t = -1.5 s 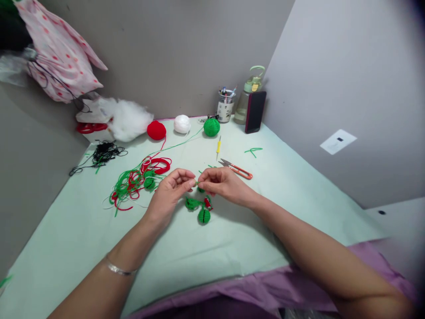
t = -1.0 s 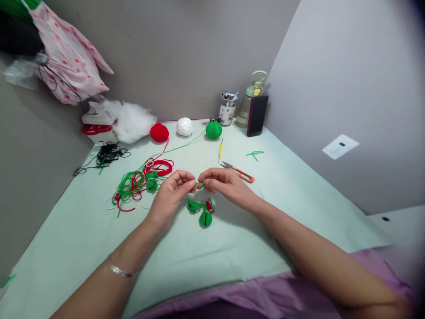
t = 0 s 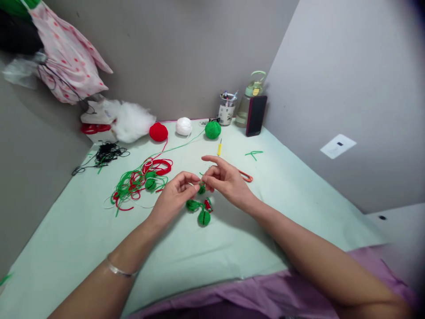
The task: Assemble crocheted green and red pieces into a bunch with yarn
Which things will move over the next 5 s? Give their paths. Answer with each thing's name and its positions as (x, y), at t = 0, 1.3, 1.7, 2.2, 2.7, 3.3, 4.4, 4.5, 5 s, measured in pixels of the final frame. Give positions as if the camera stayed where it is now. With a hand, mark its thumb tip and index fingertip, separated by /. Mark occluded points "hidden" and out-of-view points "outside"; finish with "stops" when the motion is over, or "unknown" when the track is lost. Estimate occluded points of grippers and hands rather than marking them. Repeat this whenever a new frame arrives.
green crocheted ball with yarn tail: (201, 188) (208, 189) (209, 190) (207, 191) (206, 193) (207, 192) (196, 204) (194, 206) (189, 198)
left hand: (201, 185)/(199, 181) (203, 186)/(200, 189) (202, 184)/(200, 189) (199, 179)/(197, 182) (196, 178)/(193, 180) (184, 172)/(184, 176) (204, 188)/(203, 193) (205, 189)/(203, 194) (204, 189)/(204, 197)
right hand: (205, 179)/(201, 161) (201, 180)/(196, 181) (201, 179)/(195, 177) (201, 179)/(198, 178) (200, 182)/(200, 184) (202, 177)/(202, 182) (209, 170)/(206, 174) (202, 180)/(203, 182) (210, 166)/(212, 173)

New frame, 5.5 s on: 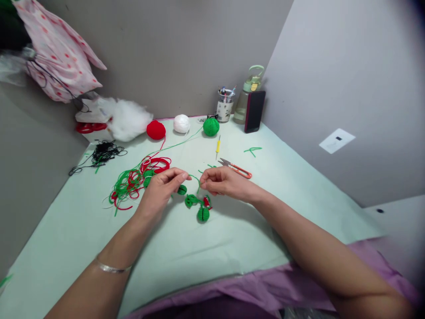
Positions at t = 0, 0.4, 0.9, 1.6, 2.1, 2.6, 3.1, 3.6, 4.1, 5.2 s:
green crocheted ball with yarn tail: (182, 190) (185, 198) (188, 200) (199, 197) (190, 202) (191, 202) hidden hidden hidden hidden
left hand: (188, 174)/(190, 180) (192, 175)/(190, 179) (195, 178)/(195, 186) (190, 173)/(191, 184) (193, 180)/(200, 175) (194, 182)/(201, 173) (196, 185)/(201, 167) (198, 187)/(201, 163) stops
right hand: (201, 188)/(203, 191) (207, 167)/(209, 167) (199, 183)/(198, 184) (200, 180)/(196, 181) (206, 170)/(200, 163) (208, 165)/(208, 168) (203, 174)/(204, 171) (204, 175)/(200, 177) stops

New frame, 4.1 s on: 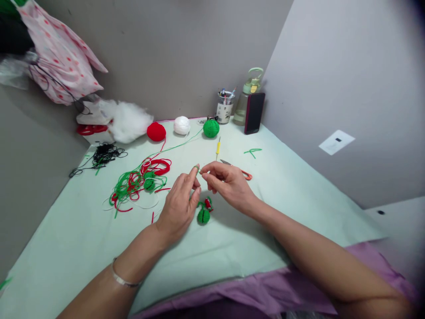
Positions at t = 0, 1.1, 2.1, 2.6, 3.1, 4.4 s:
green crocheted ball with yarn tail: hidden hidden (194, 193) (202, 185) stops
left hand: (199, 188)/(202, 165) (200, 189)/(203, 166) (199, 189)/(201, 170) (195, 187)/(199, 173) (192, 186)/(198, 171) (192, 184)/(199, 175)

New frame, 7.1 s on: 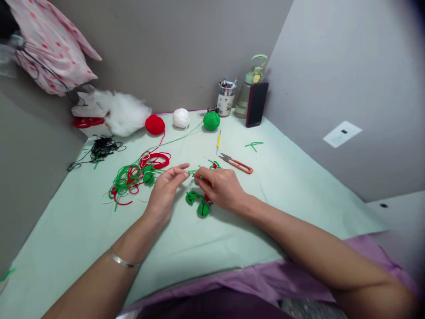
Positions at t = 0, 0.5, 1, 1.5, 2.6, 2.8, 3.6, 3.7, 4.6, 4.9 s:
green crocheted ball with yarn tail: (197, 182) (198, 180) (198, 182) (198, 180) (185, 195) (187, 197) (179, 187) (175, 179) (190, 182) hidden
left hand: (190, 173)/(188, 176) (191, 174)/(188, 177) (191, 172)/(190, 175) (190, 173)/(189, 176) (197, 176)/(192, 173) (199, 178)/(194, 175) (197, 179)/(192, 178) (191, 174)/(185, 173) (191, 166)/(198, 173) (189, 173)/(197, 169)
right hand: (199, 178)/(198, 182) (201, 176)/(200, 179) (199, 178)/(198, 181) (201, 177)/(199, 179) (208, 161)/(209, 163) (200, 183)/(201, 185) (202, 184)/(205, 188) (201, 186)/(204, 190) (193, 189)/(196, 195) (202, 170)/(199, 174)

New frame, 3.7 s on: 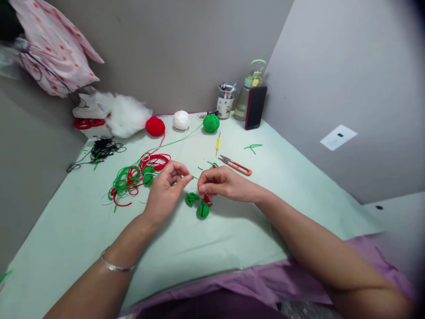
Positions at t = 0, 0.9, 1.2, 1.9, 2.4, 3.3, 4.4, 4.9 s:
green crocheted ball with yarn tail: (175, 180) (191, 183) hidden hidden hidden (198, 196) stops
left hand: (192, 175)/(186, 175) (192, 168)/(198, 174) (190, 174)/(197, 170) (194, 180)/(204, 163) (195, 181)/(203, 164) (195, 181)/(203, 172) (192, 181)/(200, 174) (192, 183)/(200, 177)
right hand: (201, 187)/(205, 192) (194, 191)/(196, 196) (202, 171)/(200, 175) (200, 175)/(197, 181) (201, 175)/(198, 180) (201, 175)/(197, 181) (200, 176)/(200, 183) (201, 177)/(201, 181)

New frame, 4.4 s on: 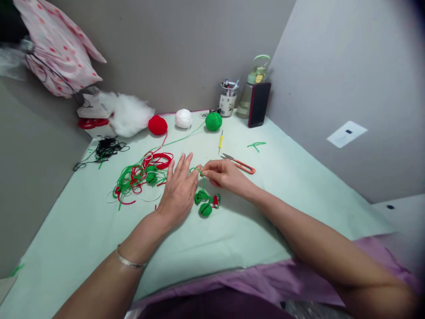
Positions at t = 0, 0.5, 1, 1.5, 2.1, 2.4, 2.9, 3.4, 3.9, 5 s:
green crocheted ball with yarn tail: (202, 195) (200, 195) (193, 187) (192, 187) (192, 187) (192, 185) (194, 181) (200, 189) (199, 191) (226, 170)
left hand: (194, 181)/(201, 173) (194, 182)/(202, 177) (194, 178)/(198, 177) (193, 173)/(192, 176) (193, 175)/(191, 178) (190, 177)/(186, 178) (189, 170)/(185, 170) (201, 179)/(197, 166) (204, 182)/(201, 173) (214, 209)/(208, 210)
right hand: (202, 176)/(201, 182) (202, 176)/(202, 181) (200, 174)/(199, 179) (199, 177)/(198, 180) (200, 176)/(199, 179) (202, 174)/(201, 176) (202, 175)/(200, 176) (205, 167)/(206, 170) (212, 157)/(215, 160) (229, 140)/(231, 146)

